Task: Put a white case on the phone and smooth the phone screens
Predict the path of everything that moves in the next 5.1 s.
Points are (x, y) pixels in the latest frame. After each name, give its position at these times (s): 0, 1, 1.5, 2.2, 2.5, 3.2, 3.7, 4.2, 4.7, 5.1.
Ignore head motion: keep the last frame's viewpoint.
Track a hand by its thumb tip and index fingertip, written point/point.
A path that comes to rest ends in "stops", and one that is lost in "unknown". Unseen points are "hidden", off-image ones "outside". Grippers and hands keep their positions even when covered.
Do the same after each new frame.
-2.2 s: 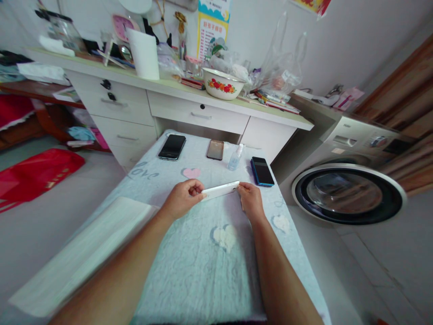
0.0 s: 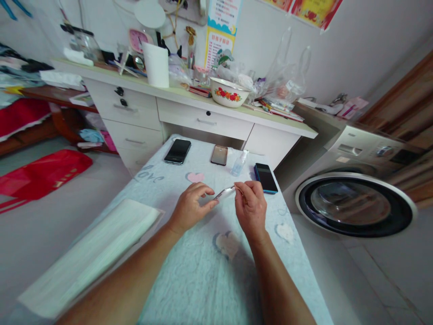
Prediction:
right hand: (240, 191)/(234, 184) (224, 203)/(215, 190) (238, 195)/(230, 185) (224, 203)/(215, 191) (234, 197)/(226, 187) (229, 200)/(222, 189) (237, 195)/(230, 186) (235, 196)/(229, 186) (233, 198)/(225, 188) (241, 193)/(234, 185)

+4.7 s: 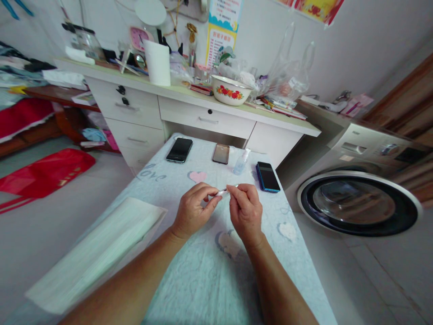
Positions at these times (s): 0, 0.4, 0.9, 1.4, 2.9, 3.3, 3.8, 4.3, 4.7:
right hand: (235, 197)/(227, 187) (243, 192)/(236, 184) (233, 199)/(224, 188) (240, 194)/(233, 185) (238, 196)/(231, 186) (234, 198)/(226, 188) (240, 195)/(232, 186) (235, 198)/(227, 188) (240, 194)/(232, 186)

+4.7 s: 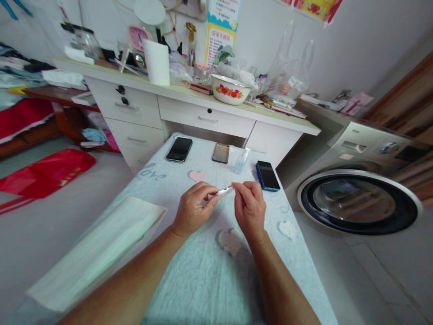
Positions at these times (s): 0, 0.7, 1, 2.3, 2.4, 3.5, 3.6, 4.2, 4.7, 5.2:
left hand: (218, 197)/(219, 195) (219, 196)/(219, 194) (219, 196)/(219, 194) (218, 197)/(218, 194) (218, 197)/(218, 195) (217, 195)/(217, 194) (216, 194)/(216, 194) (219, 196)/(217, 195) (217, 199)/(216, 199) (214, 202)/(211, 202)
right hand: (240, 193)/(232, 184) (231, 199)/(223, 188) (234, 197)/(225, 188) (237, 195)/(229, 186) (238, 195)/(230, 186) (236, 189)/(232, 186) (237, 189)/(232, 186) (245, 188)/(238, 185) (240, 191)/(232, 186) (234, 192)/(226, 187)

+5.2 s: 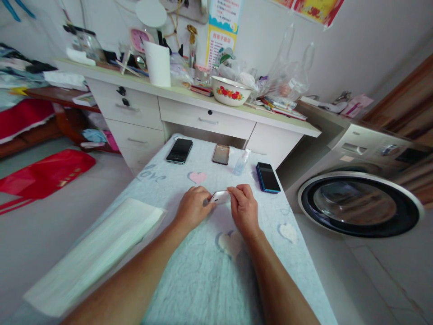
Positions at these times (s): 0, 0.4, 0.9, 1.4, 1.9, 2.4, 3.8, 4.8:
right hand: (234, 194)/(227, 189) (230, 196)/(222, 191) (224, 198)/(216, 195) (226, 199)/(218, 192) (218, 201)/(209, 196) (232, 196)/(224, 190) (217, 201)/(209, 195) (236, 194)/(229, 189)

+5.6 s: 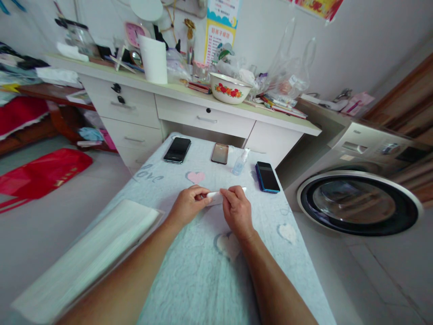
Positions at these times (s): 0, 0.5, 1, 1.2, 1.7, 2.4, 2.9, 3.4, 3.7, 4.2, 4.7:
right hand: (226, 197)/(219, 191) (229, 196)/(222, 191) (223, 198)/(216, 195) (219, 200)/(211, 197) (219, 201)/(211, 194) (217, 203)/(207, 196) (221, 200)/(213, 196) (216, 202)/(208, 196) (223, 199)/(215, 193) (215, 203)/(206, 197) (229, 198)/(221, 192)

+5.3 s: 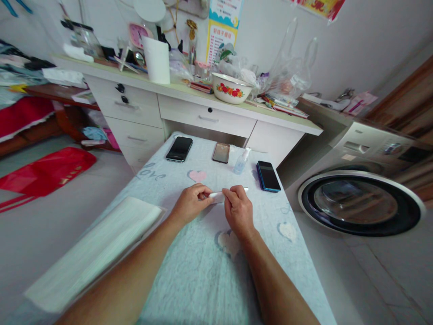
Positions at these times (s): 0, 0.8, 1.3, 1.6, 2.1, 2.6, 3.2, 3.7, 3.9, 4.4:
right hand: (229, 196)/(220, 193) (227, 197)/(220, 191) (245, 192)/(238, 186) (248, 190)/(242, 185) (233, 194)/(226, 191) (218, 199)/(209, 196) (232, 195)/(225, 191) (217, 199)/(209, 195) (215, 200)/(206, 195) (229, 197)/(221, 192)

